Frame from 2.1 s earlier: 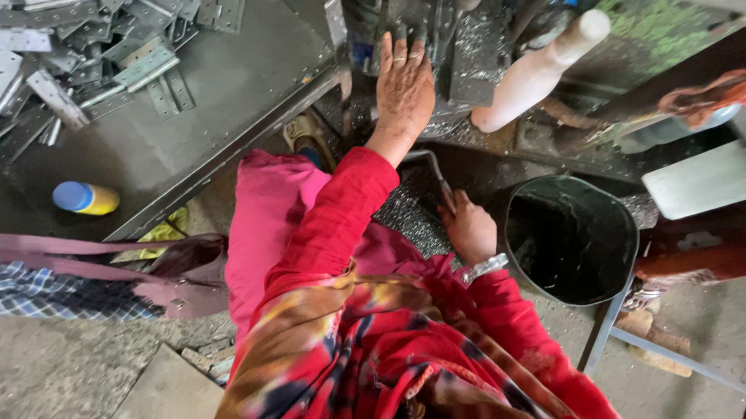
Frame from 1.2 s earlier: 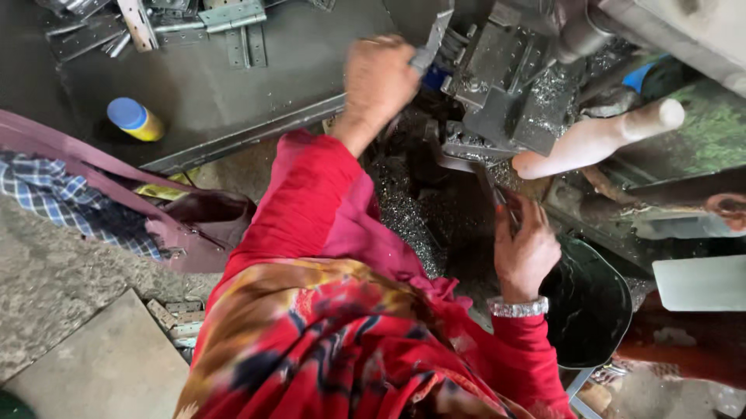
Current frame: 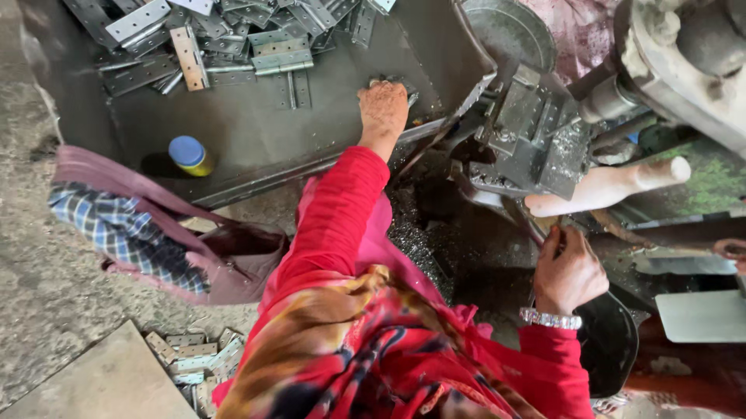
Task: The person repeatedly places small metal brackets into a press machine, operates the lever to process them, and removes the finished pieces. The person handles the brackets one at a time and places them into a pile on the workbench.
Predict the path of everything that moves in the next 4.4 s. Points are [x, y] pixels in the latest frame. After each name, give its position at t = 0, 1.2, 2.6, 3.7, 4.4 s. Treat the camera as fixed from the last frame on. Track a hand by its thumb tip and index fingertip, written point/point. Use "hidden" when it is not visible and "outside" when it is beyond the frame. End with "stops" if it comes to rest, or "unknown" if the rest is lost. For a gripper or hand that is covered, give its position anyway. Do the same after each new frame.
bent metal press lever: [525, 221] [548, 228] [542, 229] stops
steel hinge bracket: [390, 85] [377, 90] [400, 95] [406, 90] [410, 89]
steel hinge bracket: [407, 95] [420, 123] stops
left hand: [394, 95]/[394, 98] [387, 116]/[380, 86] [392, 100]/[379, 83] [396, 100]/[405, 82] [400, 101]/[404, 84]
right hand: [555, 229]/[557, 233] [571, 238]/[576, 240] [567, 239]/[571, 241] [563, 238]/[566, 237] [563, 239]/[564, 239]

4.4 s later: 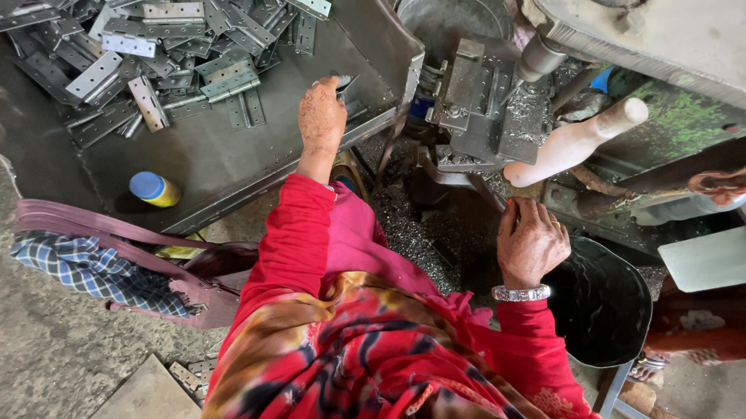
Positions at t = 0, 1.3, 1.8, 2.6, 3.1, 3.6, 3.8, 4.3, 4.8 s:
bent metal press lever: [487, 194] [485, 195] [486, 194] [497, 193] [488, 196] [481, 223] [480, 228] [472, 226] [469, 223]
steel hinge bracket: [344, 86] [341, 84] [344, 90] [478, 127] [471, 111] hidden hidden hidden hidden
left hand: [337, 100]/[337, 83] [338, 98]/[335, 83] [337, 99]/[340, 89] [474, 163]/[485, 147] [480, 145]/[470, 130] [479, 143]/[471, 129] [477, 129]/[474, 111] [467, 136]/[467, 123] [477, 118]/[473, 106]
right hand: [514, 200]/[516, 200] [511, 202]/[515, 203] [511, 202]/[514, 201] [500, 201]/[509, 200] [482, 220]/[504, 208] [474, 238]/[494, 231] [475, 238]/[491, 230] [467, 243]/[483, 238] [462, 243]/[478, 238]

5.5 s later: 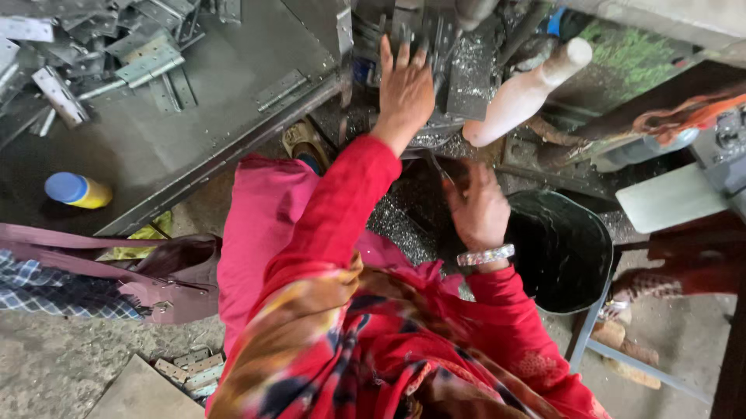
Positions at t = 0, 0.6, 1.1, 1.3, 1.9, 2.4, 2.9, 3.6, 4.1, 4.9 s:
bent metal press lever: [444, 175] [447, 161] [442, 160] [441, 161] [447, 170] [448, 173] [442, 191] [437, 182] [443, 179] [442, 194]
steel hinge bracket: [422, 41] [436, 44] [422, 72] [421, 72] [420, 74] [420, 64] [415, 66] [409, 69] [415, 63] [420, 49]
left hand: [442, 75]/[431, 57] [448, 81]/[444, 71] [427, 107]/[423, 88] [429, 97]/[422, 87] [426, 105]/[417, 92] [433, 105]/[424, 77] [424, 100]/[419, 87] [418, 103]/[417, 92] [423, 101]/[417, 90] [429, 89]/[423, 72]
right hand: [450, 181]/[467, 164] [458, 157]/[466, 151] [454, 165]/[465, 164] [451, 166]/[465, 161] [446, 176]/[459, 170] [443, 178]/[457, 173] [433, 208]/[451, 204] [433, 205]/[452, 195] [439, 198]/[458, 190] [433, 215]/[452, 207]

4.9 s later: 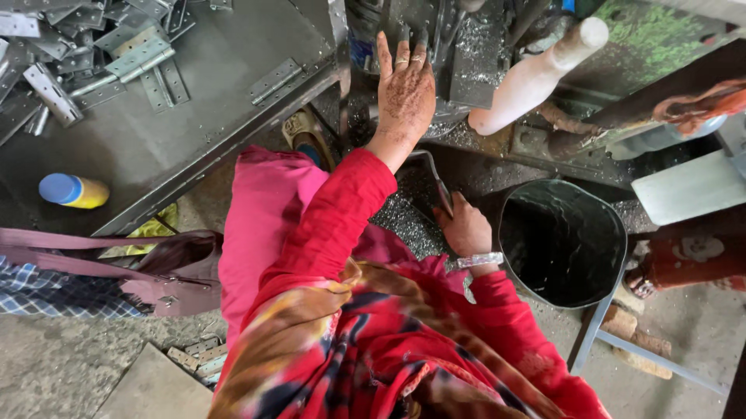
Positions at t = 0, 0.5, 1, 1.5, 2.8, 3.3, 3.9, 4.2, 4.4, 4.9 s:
bent metal press lever: [441, 186] [442, 182] [438, 182] [443, 148] [439, 149] [440, 151] [441, 149] [437, 151] [438, 156] [446, 155]
steel hinge bracket: [415, 33] [418, 15] [412, 7] hidden hidden hidden hidden hidden hidden hidden
steel hinge bracket: [275, 80] [275, 80] [275, 80] [285, 76] [284, 70] [265, 60] [283, 82] [277, 83] [281, 84] [290, 90]
left hand: [426, 77]/[420, 58] [431, 61]/[425, 45] [426, 51]/[420, 39] [289, 76]/[258, 55] [284, 84]/[267, 63] [272, 63]/[257, 46] [308, 122]/[290, 84] [303, 121]/[289, 80] [285, 111]/[292, 78] [293, 100]/[297, 80]
right hand: [432, 209]/[451, 199] [436, 201]/[454, 197] [432, 205]/[449, 197] [461, 159]/[470, 153] [465, 149]/[468, 148] [464, 151]/[468, 150] [464, 151]/[468, 149] [463, 152]/[467, 151] [465, 154]/[469, 153] [470, 155]/[474, 154]

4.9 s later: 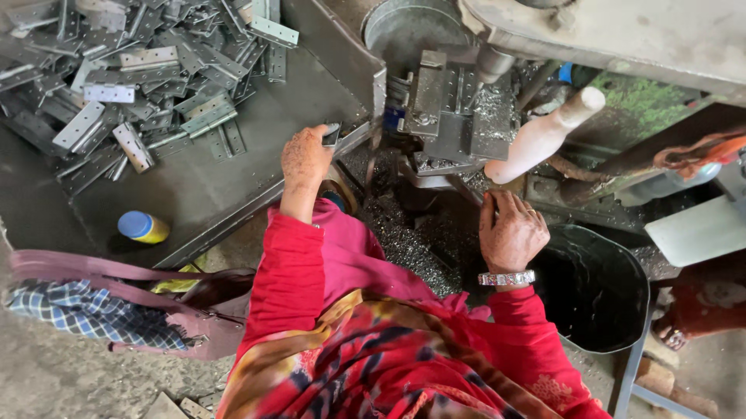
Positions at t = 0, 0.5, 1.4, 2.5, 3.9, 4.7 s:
bent metal press lever: [467, 193] [467, 189] [454, 193] [451, 201] [466, 196] [451, 202]
steel hinge bracket: [329, 135] [347, 136] [335, 131] [336, 134] [333, 128] [322, 124]
left hand: [329, 144]/[333, 127] [348, 148]/[340, 133] [338, 142]/[337, 129] [328, 138]/[332, 141] [324, 136]/[331, 126] [315, 138]/[315, 127]
right hand: [489, 194]/[492, 193] [482, 195]/[485, 191] [475, 195]/[479, 196] [480, 196]/[488, 196] [501, 198]/[505, 194] [479, 204]/[482, 204]

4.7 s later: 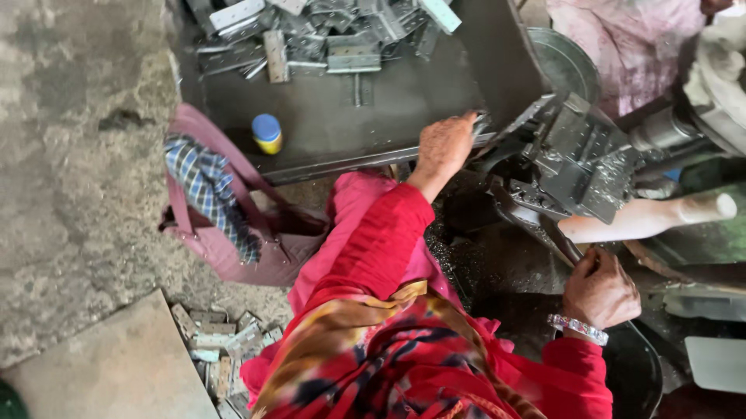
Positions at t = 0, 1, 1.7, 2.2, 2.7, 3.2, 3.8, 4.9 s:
bent metal press lever: [562, 242] [582, 240] [587, 244] [580, 244] [571, 245] [565, 254] [542, 266] [531, 264]
steel hinge bracket: [476, 121] [500, 130] [584, 174] [583, 166] [570, 160] [573, 160] [574, 163] hidden
left hand: [468, 131]/[471, 120] [485, 138]/[493, 128] [573, 202]/[590, 187] [579, 201]/[593, 178] [568, 190]/[563, 175] [566, 187]/[564, 173] [566, 191]/[562, 177] [575, 175]/[578, 159]
right hand: [593, 255]/[594, 257] [598, 252]/[605, 259] [585, 257]/[592, 260] [571, 264]/[584, 259] [552, 270]/[578, 249] [545, 272]/[574, 250] [530, 284]/[551, 275] [525, 280]/[542, 280]

